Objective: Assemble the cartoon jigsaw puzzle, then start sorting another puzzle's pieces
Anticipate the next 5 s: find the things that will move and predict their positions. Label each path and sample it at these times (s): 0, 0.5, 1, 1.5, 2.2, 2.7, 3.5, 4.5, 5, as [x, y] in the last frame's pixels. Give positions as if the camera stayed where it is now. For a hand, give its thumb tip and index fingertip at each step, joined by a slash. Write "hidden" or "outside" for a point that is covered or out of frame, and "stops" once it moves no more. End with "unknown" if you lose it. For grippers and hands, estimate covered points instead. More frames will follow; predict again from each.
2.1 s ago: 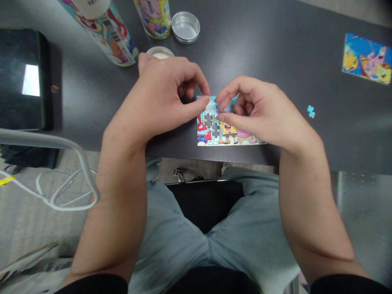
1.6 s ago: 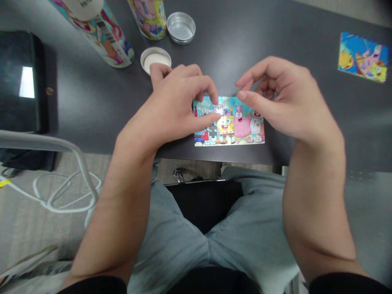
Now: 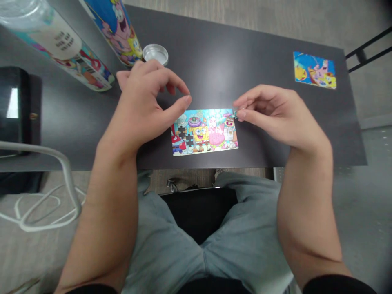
small turquoise puzzle piece: [235, 114] [179, 123] [181, 114] [182, 120] [178, 132] [181, 132] hidden hidden hidden
small turquoise puzzle piece: [272, 118] [272, 118] [272, 118] [272, 118] [272, 118] [272, 118] [272, 118] [263, 117] [260, 116]
left hand: [196, 100]/[186, 100] [181, 105]/[175, 106] [185, 127]/[178, 111] [181, 117]/[172, 113] [166, 106]/[164, 105] [168, 106]/[167, 106] [186, 127]/[182, 118] [179, 104]/[172, 103] [180, 102]/[173, 102]
right hand: [230, 119]/[236, 111] [175, 133]/[181, 124] [171, 118]/[180, 115] [169, 136]/[177, 123] [171, 142]/[182, 132] [173, 139]/[182, 129] [267, 107]/[266, 100] [255, 121]/[268, 114] [252, 120]/[264, 118]

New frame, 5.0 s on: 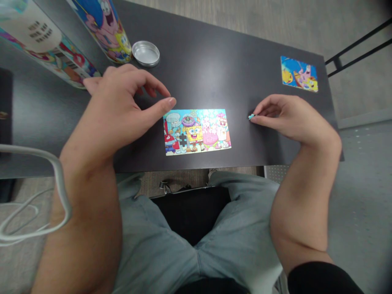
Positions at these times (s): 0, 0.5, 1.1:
small turquoise puzzle piece: [251, 117] [199, 125] [167, 140]
right hand: [243, 121]/[254, 119] [199, 134]/[203, 125] [177, 143]/[182, 139]

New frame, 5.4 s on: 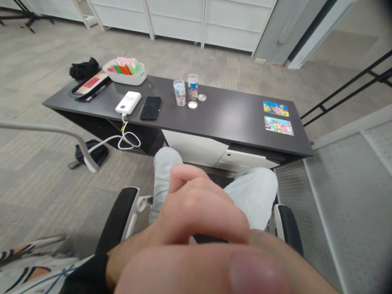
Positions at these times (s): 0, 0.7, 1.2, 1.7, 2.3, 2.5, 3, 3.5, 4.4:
dark blue cartoon jigsaw puzzle: [276, 109] [276, 109] [276, 109] [276, 109] [276, 109] [271, 107] [230, 114] [223, 117] [221, 113]

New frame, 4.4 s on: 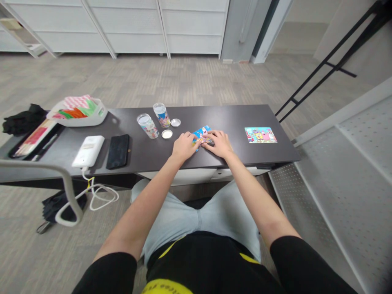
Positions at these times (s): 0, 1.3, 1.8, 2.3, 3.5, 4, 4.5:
left hand: [199, 142]/[197, 140] [201, 146]/[192, 133] [199, 146]/[192, 134] unknown
right hand: [202, 145]/[203, 137] [203, 142]/[204, 130] [201, 140]/[207, 132] [202, 138]/[207, 130] [204, 126]/[201, 122] [203, 124]/[199, 127] [206, 148]/[209, 137]

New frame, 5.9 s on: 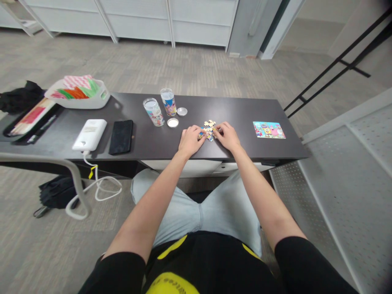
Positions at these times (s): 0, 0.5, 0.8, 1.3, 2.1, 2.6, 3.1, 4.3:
left hand: [204, 137]/[206, 136] [202, 135]/[199, 127] [199, 140]/[197, 135] [201, 129]/[202, 131] [204, 133]/[202, 123] [199, 130]/[202, 126] [198, 129]/[202, 127] [175, 102]/[163, 91]
right hand: [213, 131]/[213, 132] [209, 133]/[213, 127] [212, 136]/[214, 134] [211, 129]/[214, 129] [208, 133]/[207, 127] [201, 137]/[204, 122] [202, 132]/[206, 128] [200, 131]/[204, 130]

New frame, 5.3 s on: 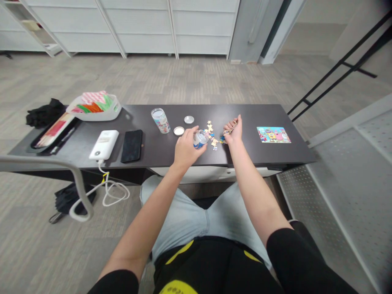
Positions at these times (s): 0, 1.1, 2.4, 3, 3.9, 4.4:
dark blue cartoon jigsaw puzzle: [219, 134] [218, 129] [211, 140] [211, 140] [211, 136] [211, 136]
blue cartoon puzzle tube: [200, 140] [206, 135] [203, 132] [193, 136] [178, 136] [178, 137]
left hand: [202, 144]/[200, 128] [207, 140]/[209, 127] [206, 138]/[205, 124] [197, 133]/[188, 124] [187, 138]/[175, 129] [187, 139]/[177, 131]
right hand: [242, 104]/[236, 122] [231, 100]/[222, 116] [226, 85]/[208, 102] [232, 88]/[222, 102] [222, 144]/[224, 142] [219, 145]/[222, 142]

